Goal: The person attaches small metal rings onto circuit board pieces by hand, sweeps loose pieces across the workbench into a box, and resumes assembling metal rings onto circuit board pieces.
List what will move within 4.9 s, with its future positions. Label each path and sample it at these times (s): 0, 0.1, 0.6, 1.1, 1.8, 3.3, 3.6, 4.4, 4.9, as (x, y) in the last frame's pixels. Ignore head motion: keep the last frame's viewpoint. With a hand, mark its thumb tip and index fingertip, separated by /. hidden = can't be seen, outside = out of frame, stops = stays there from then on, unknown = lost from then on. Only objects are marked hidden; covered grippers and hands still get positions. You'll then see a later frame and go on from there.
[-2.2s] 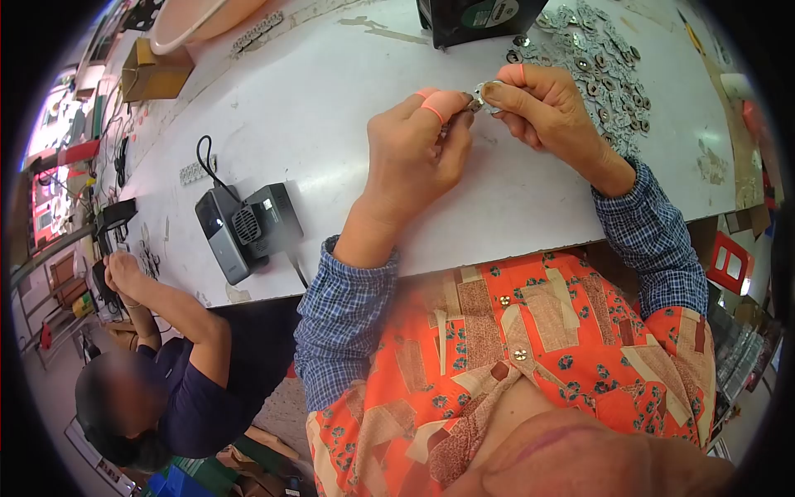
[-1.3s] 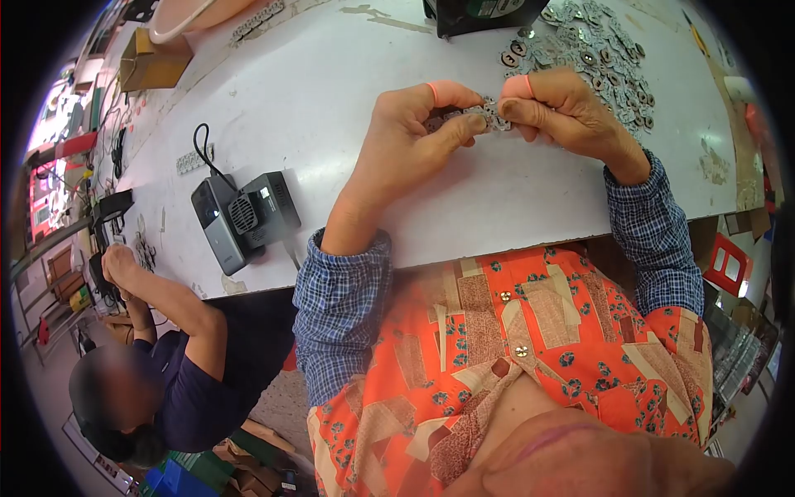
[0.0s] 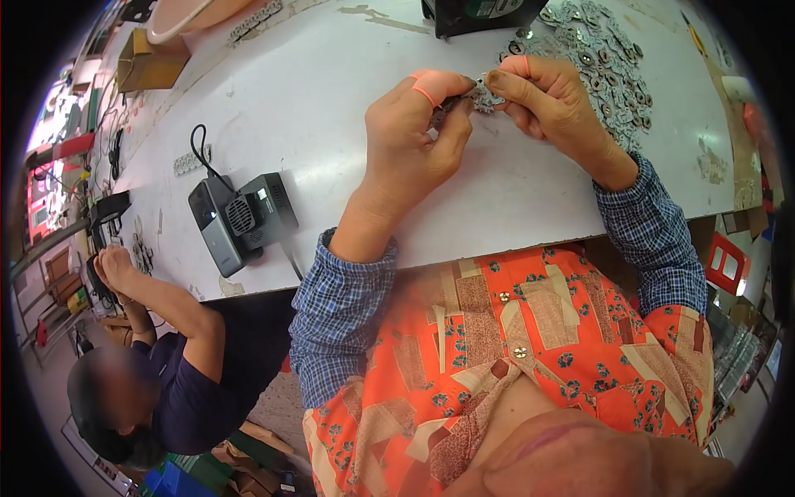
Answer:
left hand: (462, 101)/(467, 88) (459, 101)/(465, 87) (468, 106)/(472, 89) (475, 108)/(469, 103) (463, 90)/(464, 71) (450, 97)/(456, 78) (462, 96)/(470, 79) (463, 96)/(464, 82) (461, 94)/(463, 77)
right hand: (492, 78)/(496, 102) (488, 80)/(494, 98) (496, 102)/(500, 111) (492, 109)/(501, 116) (497, 71)/(499, 97) (492, 81)/(501, 89) (500, 94)/(497, 92) (502, 84)/(505, 116) (494, 89)/(497, 111)

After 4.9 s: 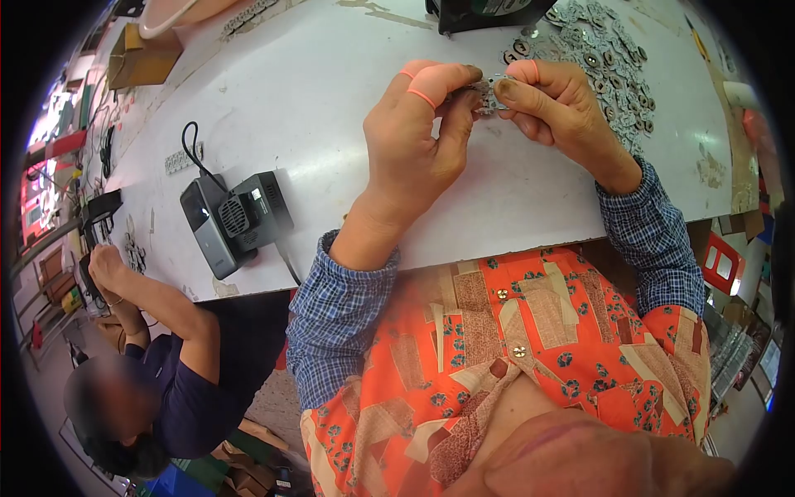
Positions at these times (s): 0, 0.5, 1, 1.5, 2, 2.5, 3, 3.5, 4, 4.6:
small grey metal plate piece: (494, 94) (500, 81) (510, 83) (504, 105) (511, 96) (504, 106) (506, 107) (500, 89) (496, 92) (507, 70)
left hand: (469, 92)/(473, 75) (477, 104)/(479, 85) (474, 88)/(470, 62) (484, 106)/(487, 85) (480, 98)/(478, 74) (482, 105)/(481, 83) (474, 99)/(479, 88) (478, 93)/(475, 70) (476, 89)/(472, 66) (500, 118)/(506, 94)
right hand: (504, 89)/(505, 111) (509, 70)/(510, 97) (512, 77)/(510, 83) (512, 98)/(508, 119) (519, 88)/(514, 110) (509, 102)/(509, 120) (516, 90)/(517, 128) (506, 75)/(508, 104) (501, 83)/(502, 109) (515, 62)/(513, 85)

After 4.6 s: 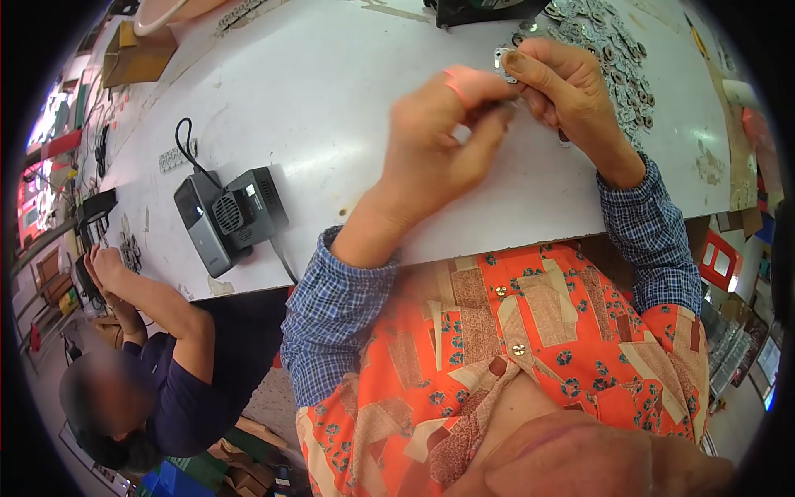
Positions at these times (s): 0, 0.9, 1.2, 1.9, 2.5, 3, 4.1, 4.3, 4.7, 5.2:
small grey metal plate piece: (506, 65) (509, 75) (493, 89) (501, 99) (499, 89) (497, 85) hidden hidden hidden hidden
small grey plate with metal ring: (483, 97) (495, 119) (495, 136) (495, 136) (495, 136) (495, 136) hidden hidden hidden hidden
pile of grey metal pieces: (606, 60) (606, 60) (606, 60) (606, 60) (606, 60) (606, 60) (601, 102) (622, 107) (655, 125) (673, 159)
left hand: (498, 113)/(504, 89) (468, 74)/(468, 60) (477, 83)/(475, 69) (481, 94)/(486, 74) (473, 91)/(461, 57) (490, 98)/(486, 71) (570, 160)/(563, 52) (592, 173)/(599, 67) (637, 170)/(645, 76) (656, 194)/(672, 116)
right hand: (514, 56)/(511, 79) (506, 71)/(511, 87) (501, 90)/(499, 103) (512, 83)/(508, 114) (501, 84)/(510, 103) (505, 67)/(502, 98) (564, 22)/(561, 17) (600, 23)/(594, 16) (638, 47)/(632, 41) (663, 84)/(657, 80)

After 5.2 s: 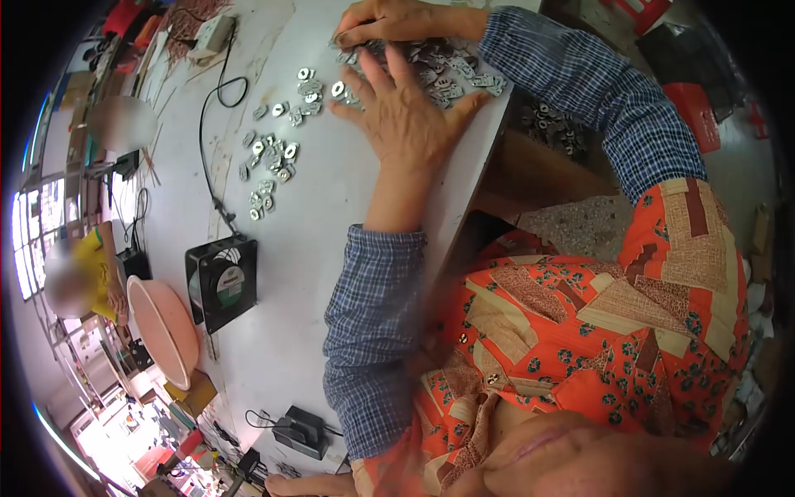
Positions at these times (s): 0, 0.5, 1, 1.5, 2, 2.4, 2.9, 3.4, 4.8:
pile of grey metal pieces: (435, 72) (555, 77) (553, 89) (551, 102) (551, 102) (551, 102) (551, 102) (551, 102) hidden
small cluster of metal ring pieces: (278, 143) (278, 143) (278, 143) (285, 128) (368, 51) (542, 62) hidden hidden hidden
single grey metal piece: hidden hidden hidden hidden (248, 82) (248, 82) (232, 93) hidden hidden
left hand: (484, 103)/(384, 48) (557, 105)/(513, 25) (584, 148)/(582, 90) (323, 157)/(247, 165) (395, 74)/(344, 24) (570, 77)/(533, 15) (305, 55)/(237, 71) (526, 6)/outside (402, 369)/(398, 342)
right hand: (349, 43)/(349, 42) (487, 1)/(485, 6) (575, 48)/(571, 46) (518, 29)/(505, 20) (434, 4)/outside (571, 26)/(563, 16) (600, 47)/(588, 38) (601, 66)/(589, 63) (265, 169)/(281, 163)

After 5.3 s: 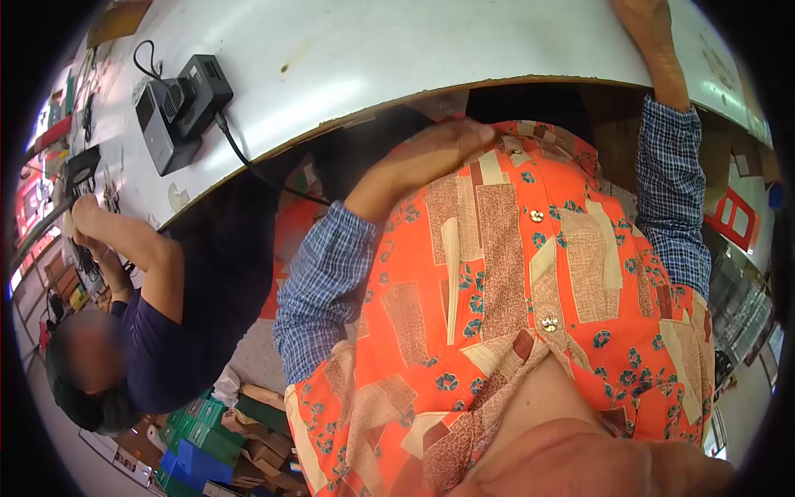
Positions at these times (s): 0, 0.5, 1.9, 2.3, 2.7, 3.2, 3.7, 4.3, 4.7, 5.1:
left hand: (489, 138)/(495, 137) (471, 104)/(473, 99) (455, 162)/(462, 153) (454, 157)/(449, 130) (458, 160)/(460, 137) (325, 59)/(317, 39) outside unknown

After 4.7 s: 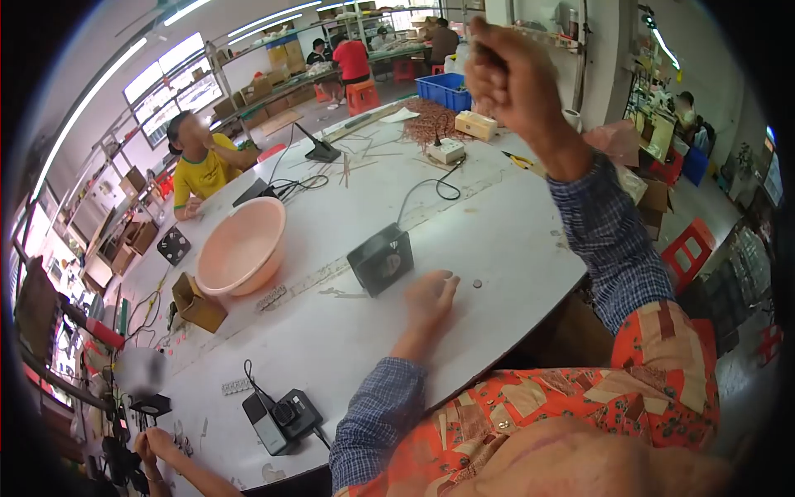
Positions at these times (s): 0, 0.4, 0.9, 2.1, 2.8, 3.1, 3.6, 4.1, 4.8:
right hand: (482, 24)/(491, 64) (468, 159)/(467, 173) (458, 201)/(460, 212) (482, 217)/(482, 218) (493, 246)/(492, 227) stops

